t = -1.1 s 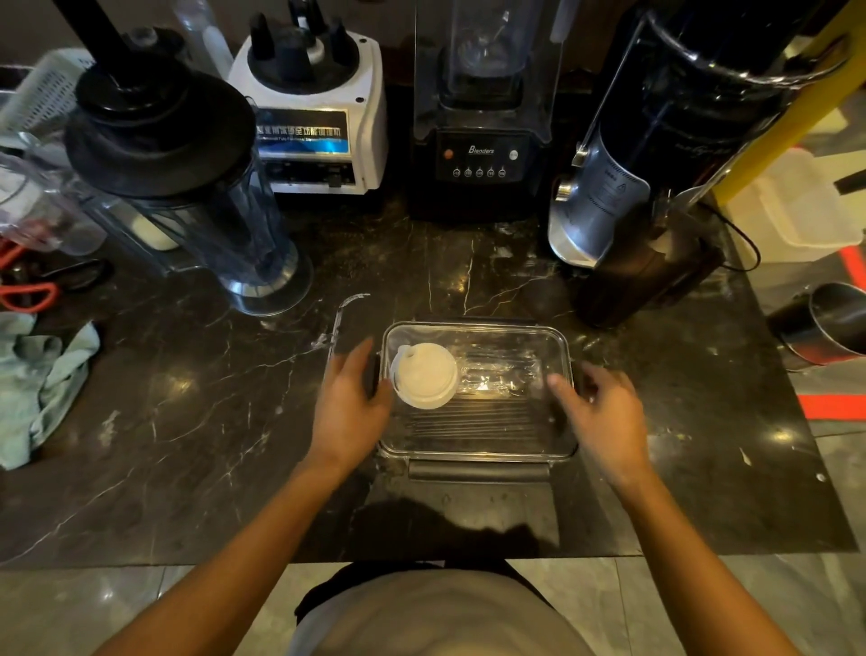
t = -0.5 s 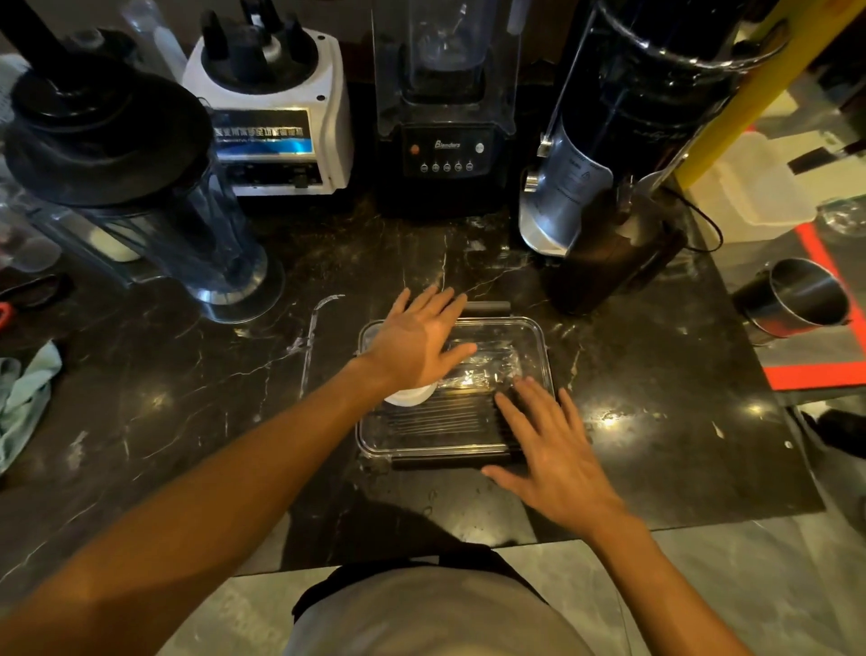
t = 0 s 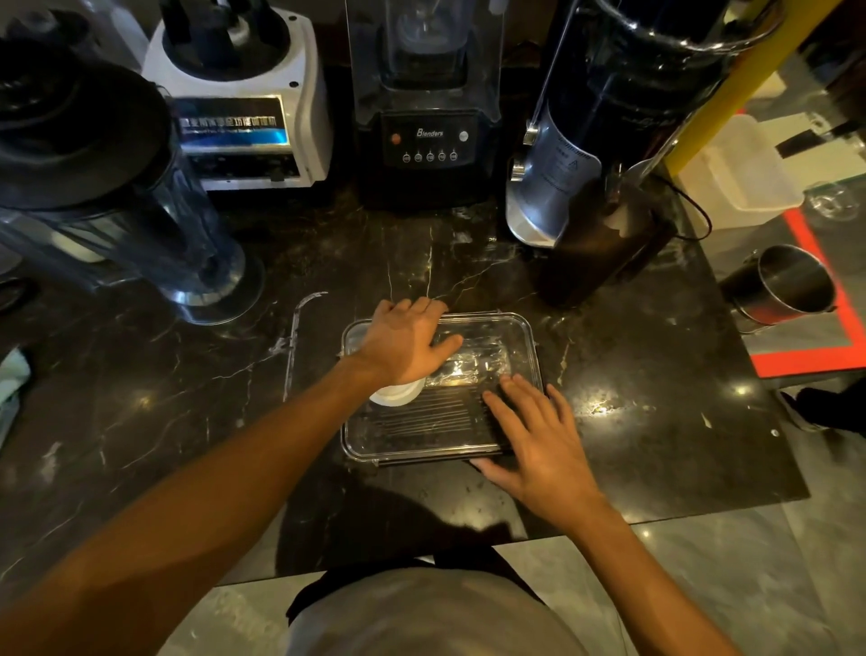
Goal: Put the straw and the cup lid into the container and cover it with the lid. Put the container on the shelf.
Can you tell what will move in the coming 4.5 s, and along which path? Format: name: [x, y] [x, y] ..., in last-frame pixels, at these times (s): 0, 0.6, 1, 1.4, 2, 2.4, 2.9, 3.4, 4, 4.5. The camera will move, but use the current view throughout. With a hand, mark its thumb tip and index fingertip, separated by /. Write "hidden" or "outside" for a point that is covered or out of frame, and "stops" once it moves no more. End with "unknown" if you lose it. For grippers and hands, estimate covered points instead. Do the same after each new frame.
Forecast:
clear plastic container with clip-on lid: [441, 388] [443, 385] [443, 385] [448, 328] [470, 62] hidden hidden hidden hidden hidden
left hand: [457, 335]/[444, 303] [384, 417]/[327, 371] [386, 434]/[368, 409] [377, 374]/[358, 345] [334, 214]/[260, 74] unknown
right hand: [475, 458]/[491, 391] [507, 424]/[527, 392] [513, 423]/[518, 402] [530, 363]/[528, 344] [691, 101]/[627, 107] unknown

